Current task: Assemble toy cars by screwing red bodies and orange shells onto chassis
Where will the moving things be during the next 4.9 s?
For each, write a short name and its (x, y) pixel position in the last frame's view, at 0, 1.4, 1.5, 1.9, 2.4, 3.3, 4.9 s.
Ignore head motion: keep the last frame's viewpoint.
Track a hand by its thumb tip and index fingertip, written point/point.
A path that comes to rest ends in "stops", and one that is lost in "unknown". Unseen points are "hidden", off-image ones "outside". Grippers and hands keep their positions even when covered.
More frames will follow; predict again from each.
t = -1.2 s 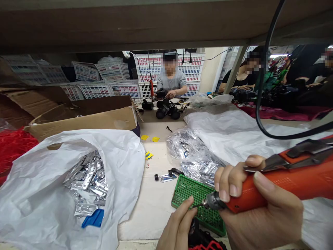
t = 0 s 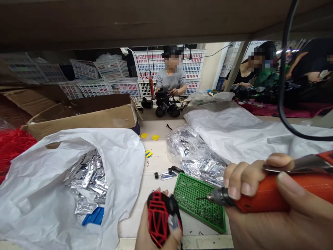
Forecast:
red and black toy car body: hidden (152, 216) (147, 215) (96, 218) hidden hidden hidden
orange electric screwdriver: (281, 190) (234, 153) (238, 150) (223, 117) stops
silver and blue side panel: hidden hidden hidden hidden hidden (125, 169) (168, 197)
right hand: (270, 171)/(267, 165) (197, 162)/(202, 164) (203, 159)/(209, 158) (160, 174)/(161, 162) (104, 197)/(100, 196) (128, 167)/(125, 174) (177, 203)/(170, 197)

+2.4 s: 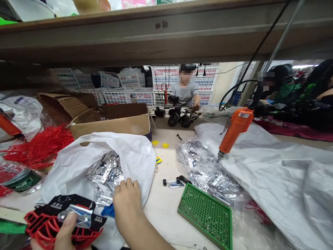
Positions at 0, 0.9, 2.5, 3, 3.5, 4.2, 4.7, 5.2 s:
silver and blue side panel: hidden (141, 171) (177, 203) hidden hidden (176, 188) (176, 184) (173, 192)
right hand: (117, 194)/(114, 194) (144, 169)/(140, 176) (185, 211)/(178, 204) (187, 213)/(180, 201) (181, 208)/(176, 204) (179, 184)/(179, 189) (179, 184)/(181, 186) (178, 198)/(173, 185)

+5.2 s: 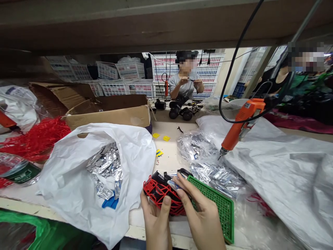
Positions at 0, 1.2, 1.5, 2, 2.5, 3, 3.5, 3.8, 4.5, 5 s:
red and black toy car body: (164, 194) (168, 196) (167, 195) (169, 206) (169, 209) (172, 208) stops
orange electric screwdriver: (241, 125) (241, 125) (241, 125) (241, 125) (238, 125) (264, 177) (269, 182) (275, 185) (251, 181) (256, 184)
silver and blue side panel: (174, 185) (175, 189) (174, 190) (171, 203) (168, 206) (171, 205) (174, 206) (173, 204) (179, 202) (177, 203)
left hand: (164, 191)/(149, 181) (169, 195)/(153, 179) (167, 195)/(155, 179) (173, 200)/(159, 181) (170, 201)/(157, 181) (175, 201)/(164, 182) (176, 199)/(164, 180) (176, 197)/(164, 178) (180, 199)/(168, 180) (182, 197)/(168, 180)
right hand: (180, 191)/(174, 178) (185, 204)/(176, 190) (183, 205)/(174, 190) (197, 203)/(180, 197) (244, 127)/(240, 130) (232, 177)/(229, 171) (236, 182)/(232, 176) (240, 183)/(236, 177) (241, 176)/(225, 164) (236, 183)/(222, 171)

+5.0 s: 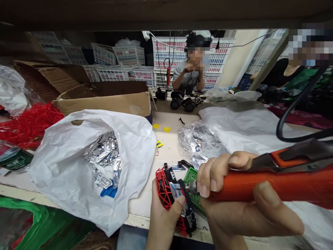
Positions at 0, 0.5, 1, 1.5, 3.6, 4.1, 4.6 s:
red and black toy car body: (175, 199) (175, 198) (174, 198) (174, 198) hidden (168, 129) (175, 139)
orange electric screwdriver: (271, 181) (290, 183) (293, 188) (302, 214) (294, 112) stops
left hand: (184, 190)/(168, 172) (178, 186)/(164, 172) (176, 186)/(161, 172) (176, 187)/(161, 171) unknown
right hand: (264, 183)/(241, 167) (261, 180)/(249, 172) (255, 184)/(247, 176) outside/(295, 187) unknown

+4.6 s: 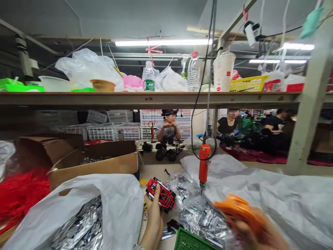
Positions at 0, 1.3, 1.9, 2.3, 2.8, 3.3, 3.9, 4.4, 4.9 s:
red and black toy car body: (161, 194) (155, 193) (158, 194) (156, 192) (153, 191) (156, 193) stops
orange toy car hood shell: (239, 212) (176, 190) (172, 205) (171, 198) (173, 196) (176, 190) (172, 193) (173, 193) (177, 186)
left hand: (158, 183)/(154, 185) (155, 183)/(150, 185) (158, 182)/(155, 185) (156, 182)/(152, 183) (151, 181)/(149, 183) (160, 185)/(152, 185) (158, 186)/(151, 185) (155, 186)/(151, 185) (154, 185)/(151, 184)
right hand: (212, 205)/(211, 203) (180, 187)/(178, 196) (171, 204)/(174, 186) (171, 195)/(171, 196) (172, 194)/(171, 193) (179, 186)/(179, 196) (174, 190)/(177, 198) (175, 188)/(177, 190) (177, 187)/(174, 192)

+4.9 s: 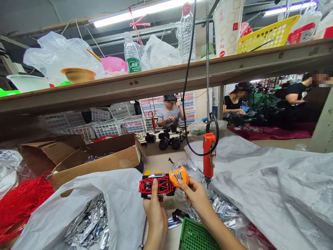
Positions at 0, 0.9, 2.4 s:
orange toy car hood shell: (179, 177) (181, 180) (180, 189)
left hand: (155, 178)/(152, 177) (158, 177)/(154, 176) (162, 180)/(159, 179)
right hand: (178, 180)/(178, 183) (184, 175)/(180, 179) (178, 181)/(176, 177)

